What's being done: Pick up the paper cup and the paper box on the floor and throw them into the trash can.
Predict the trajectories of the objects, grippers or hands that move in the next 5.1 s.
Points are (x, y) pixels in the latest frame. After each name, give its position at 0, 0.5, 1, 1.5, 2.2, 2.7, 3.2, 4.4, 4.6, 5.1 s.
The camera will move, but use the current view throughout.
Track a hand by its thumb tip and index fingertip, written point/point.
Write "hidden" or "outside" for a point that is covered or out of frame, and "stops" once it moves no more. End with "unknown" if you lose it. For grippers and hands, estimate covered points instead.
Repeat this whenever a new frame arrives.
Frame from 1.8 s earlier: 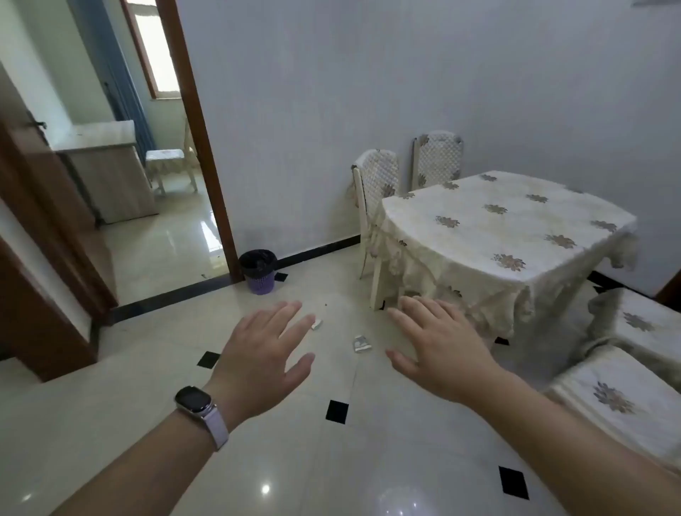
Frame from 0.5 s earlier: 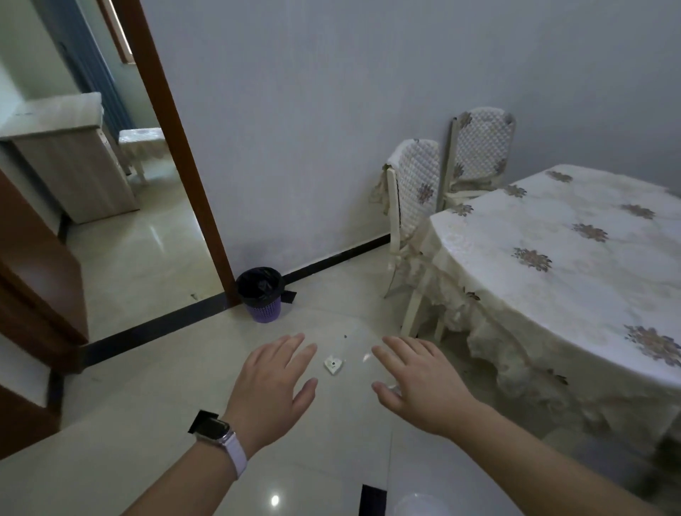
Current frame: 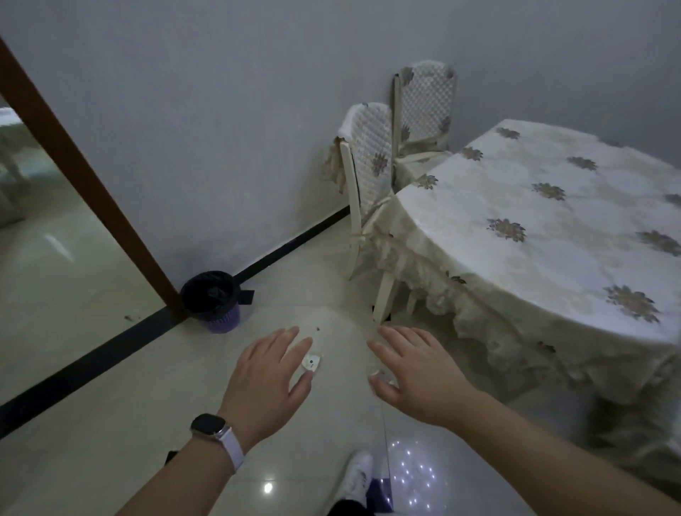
flattened white paper cup with green print: (312, 363) (312, 363) (312, 363) (312, 363) (310, 365) (316, 369) (312, 346) (195, 296) (191, 295) (196, 306)
crushed grey-and-white paper box: (383, 377) (383, 377) (383, 377) (383, 377) (373, 380) (370, 378) (343, 341) (202, 268) (203, 263) (212, 272)
left hand: (306, 374)/(305, 346) (311, 291)/(311, 276) (317, 286)/(319, 281) (315, 342)/(315, 338) (313, 367)/(309, 356) (316, 365)/(312, 364) (308, 339)/(303, 338) (179, 284)/(177, 284) (178, 281)/(177, 281) (186, 291)/(184, 291)
right hand: (373, 378)/(376, 346) (357, 305)/(361, 293) (358, 304)/(366, 300) (352, 359)/(360, 356) (368, 382)/(379, 372) (367, 380)/(374, 375) (342, 344)/(347, 341) (204, 274)/(209, 270) (203, 270)/(209, 266) (213, 278)/(219, 274)

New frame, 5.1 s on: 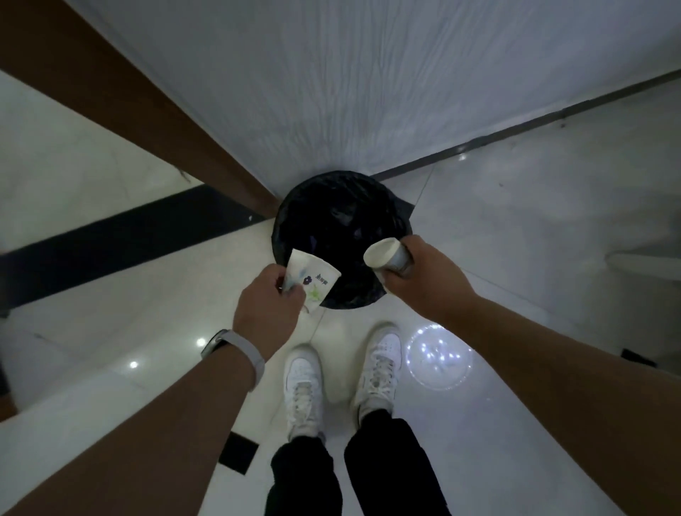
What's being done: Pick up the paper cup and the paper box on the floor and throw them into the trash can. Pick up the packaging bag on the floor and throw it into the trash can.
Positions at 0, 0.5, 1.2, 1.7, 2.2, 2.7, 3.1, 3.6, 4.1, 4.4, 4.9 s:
flattened white paper cup with green print: (310, 279) (345, 265) (345, 265) (345, 265) (345, 265) hidden hidden hidden hidden hidden hidden
crushed grey-and-white paper box: (387, 259) (338, 239) (338, 239) (338, 239) hidden hidden hidden hidden hidden hidden hidden
left hand: (297, 283)/(292, 286) (311, 275)/(307, 259) (237, 234)/(243, 140) unknown
right hand: (379, 269)/(397, 256) (374, 270)/(383, 252) (536, 223)/(524, 173) unknown

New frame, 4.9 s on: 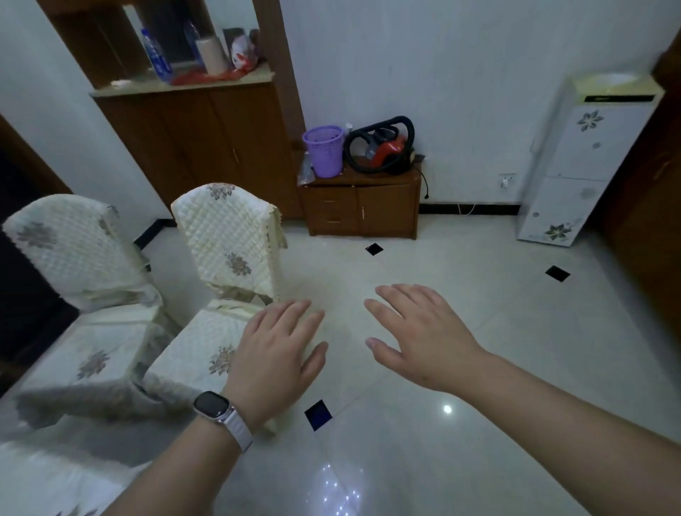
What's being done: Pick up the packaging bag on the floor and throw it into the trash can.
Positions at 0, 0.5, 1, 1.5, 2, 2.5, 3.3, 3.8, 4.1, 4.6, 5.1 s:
left hand: (320, 344)/(314, 317) (298, 231)/(296, 220) (290, 181)/(289, 172) (301, 141)/(297, 137) (280, 133)/(275, 130) (240, 119)/(235, 116) (181, 118)/(173, 118) (148, 130)/(138, 131) (110, 138)/(99, 140) (65, 152)/(53, 152) (18, 159)/(6, 163)
right hand: (373, 337)/(376, 306) (329, 221)/(335, 207) (312, 173)/(318, 165) (320, 138)/(321, 134) (291, 126)/(289, 122) (250, 113)/(247, 110) (190, 112)/(183, 113) (154, 120)/(148, 122) (118, 128)/(112, 131) (74, 143)/(68, 146) (22, 151)/(13, 155)

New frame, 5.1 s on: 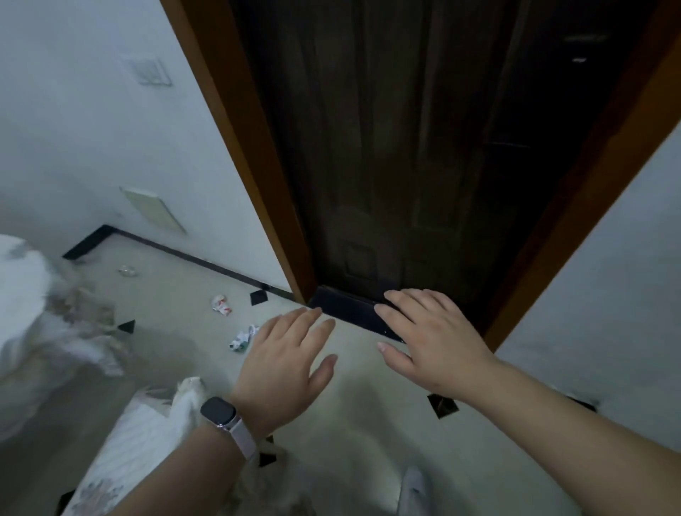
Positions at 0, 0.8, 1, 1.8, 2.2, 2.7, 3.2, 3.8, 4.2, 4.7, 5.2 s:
green-and-white packaging bag with torn orange end: (244, 339) (244, 339) (244, 339) (244, 339) (244, 339) (244, 339) (244, 339) (244, 339) (244, 337) (239, 332) (231, 333)
left hand: (330, 355)/(325, 324) (255, 240)/(249, 231) (219, 222)/(213, 213) (136, 204)/(126, 204) (106, 202)/(93, 202) (112, 229)/(106, 231) (174, 287)/(169, 291) (235, 322)/(227, 336) (251, 324)/(246, 336) (237, 333)/(231, 339) (228, 334)/(228, 336)
right hand: (383, 342)/(383, 310) (289, 219)/(288, 208) (251, 203)/(250, 193) (157, 187)/(153, 184) (120, 180)/(117, 182) (128, 210)/(128, 209) (176, 267)/(175, 266) (221, 305)/(215, 299) (219, 309)/(211, 299) (220, 308)/(220, 307) (217, 311)/(220, 310)

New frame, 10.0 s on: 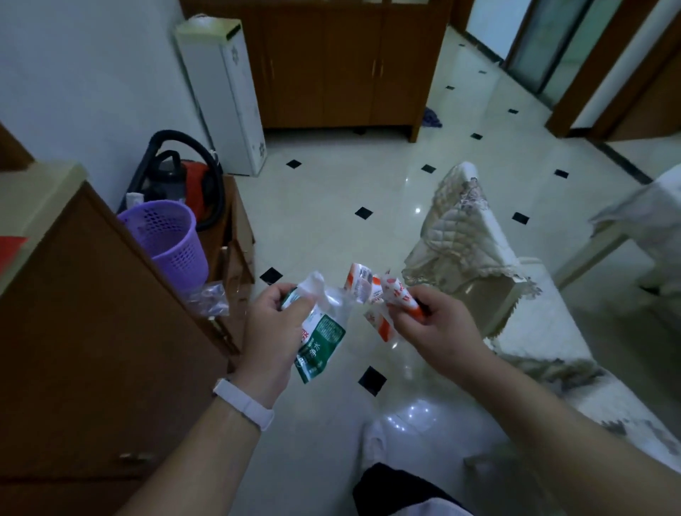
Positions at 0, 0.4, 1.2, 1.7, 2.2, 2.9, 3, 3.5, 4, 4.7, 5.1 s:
green-and-white packaging bag with torn orange end: (319, 323) (315, 214) (331, 105) (353, 69) (415, 50) (471, 33) (477, 26) (513, 24) (570, 23) (625, 30) (660, 25)
orange-and-white crumpled packaging bag: (394, 304) (376, 201) (377, 104) (387, 65) (446, 52) (498, 34) (502, 27) (534, 28) (600, 29) (654, 30) outside
left hand: (317, 292)/(312, 293) (310, 199)/(310, 194) (331, 95)/(330, 94) (355, 61)/(354, 60) (417, 43)/(418, 39) (476, 28)/(477, 25) (482, 21)/(482, 18) (519, 18)/(519, 17) (576, 18)/(577, 16) (630, 26)/(630, 24) (666, 21)/(668, 20)
right hand: (393, 312)/(401, 321) (375, 208)/(379, 210) (376, 106)/(378, 111) (386, 68)/(386, 68) (444, 55)/(443, 55) (496, 34)/(495, 38) (501, 29)/(500, 30) (533, 30)/(530, 30) (599, 30)/(596, 31) (653, 31)/(649, 32) (680, 30)/(677, 29)

